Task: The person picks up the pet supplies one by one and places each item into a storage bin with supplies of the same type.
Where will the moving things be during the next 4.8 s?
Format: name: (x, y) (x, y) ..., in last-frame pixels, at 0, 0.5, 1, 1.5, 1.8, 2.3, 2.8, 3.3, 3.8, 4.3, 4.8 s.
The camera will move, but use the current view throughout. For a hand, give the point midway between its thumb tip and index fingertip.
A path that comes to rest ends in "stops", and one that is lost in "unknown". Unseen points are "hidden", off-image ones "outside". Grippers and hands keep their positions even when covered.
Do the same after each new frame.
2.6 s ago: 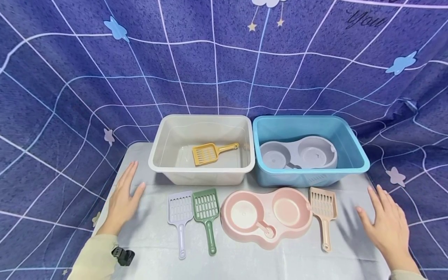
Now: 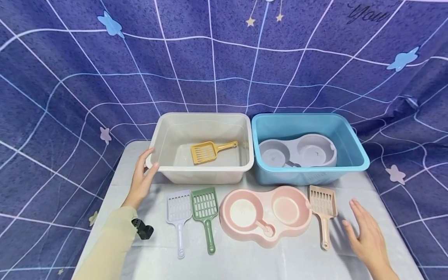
right hand: (343, 211) (341, 211) (339, 210) (337, 213) (336, 216) (331, 223) (326, 223) (323, 223) (322, 223) (326, 221) (331, 220)

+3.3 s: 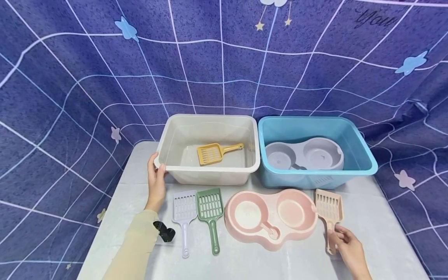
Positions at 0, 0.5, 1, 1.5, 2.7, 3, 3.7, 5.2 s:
peach litter scoop: (330, 213) (330, 213) (331, 211) (334, 211) (341, 208) (339, 206) (324, 202) (282, 185)
right hand: (329, 227) (329, 228) (332, 225) (337, 224) (341, 225) (339, 225) (326, 222) (287, 207)

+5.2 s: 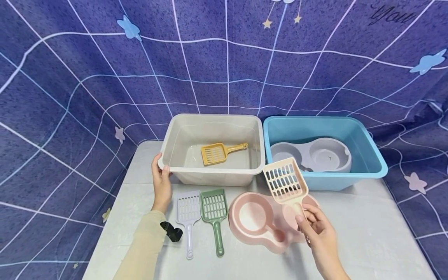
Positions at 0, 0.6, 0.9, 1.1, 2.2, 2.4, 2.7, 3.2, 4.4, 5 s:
peach litter scoop: (288, 188) (272, 174) (264, 165) (261, 162) (246, 145) (245, 140) (241, 135) (240, 128) (234, 128) (231, 133)
right hand: (294, 211) (278, 196) (270, 187) (268, 182) (253, 161) (252, 157) (247, 151) (245, 142) (238, 139) (239, 139)

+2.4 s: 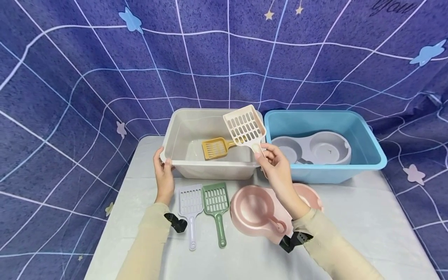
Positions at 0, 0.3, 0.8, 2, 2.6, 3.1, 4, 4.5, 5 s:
peach litter scoop: (247, 133) (243, 127) (242, 121) (236, 121) (233, 126) (219, 153) stops
right hand: (253, 150) (249, 144) (246, 135) (240, 133) (240, 133) (241, 133) (244, 142) (239, 158) (235, 178)

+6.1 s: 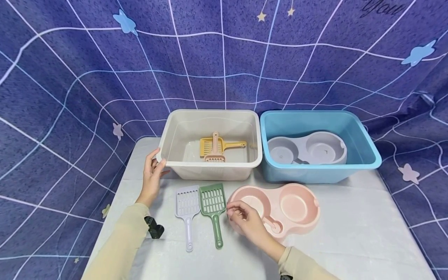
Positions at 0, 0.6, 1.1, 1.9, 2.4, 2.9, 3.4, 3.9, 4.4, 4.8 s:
green litter scoop: (214, 207) (214, 207) (214, 207) (214, 207) (213, 207) (213, 207) (213, 206) (213, 205) (215, 200) (214, 198)
right hand: (223, 210) (219, 225) (218, 231) (213, 230) (212, 226) (211, 225) (211, 224) (213, 224) (216, 220) (215, 220)

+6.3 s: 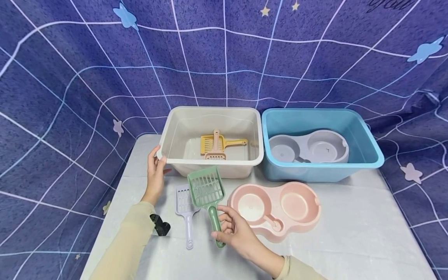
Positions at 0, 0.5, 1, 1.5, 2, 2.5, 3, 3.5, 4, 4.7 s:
green litter scoop: (207, 194) (208, 192) (214, 184) (219, 177) (224, 165) (226, 154) (230, 145) (231, 139) (231, 129) (235, 126)
right hand: (209, 220) (210, 219) (215, 211) (220, 203) (222, 192) (225, 180) (229, 169) (229, 161) (228, 150) (232, 145)

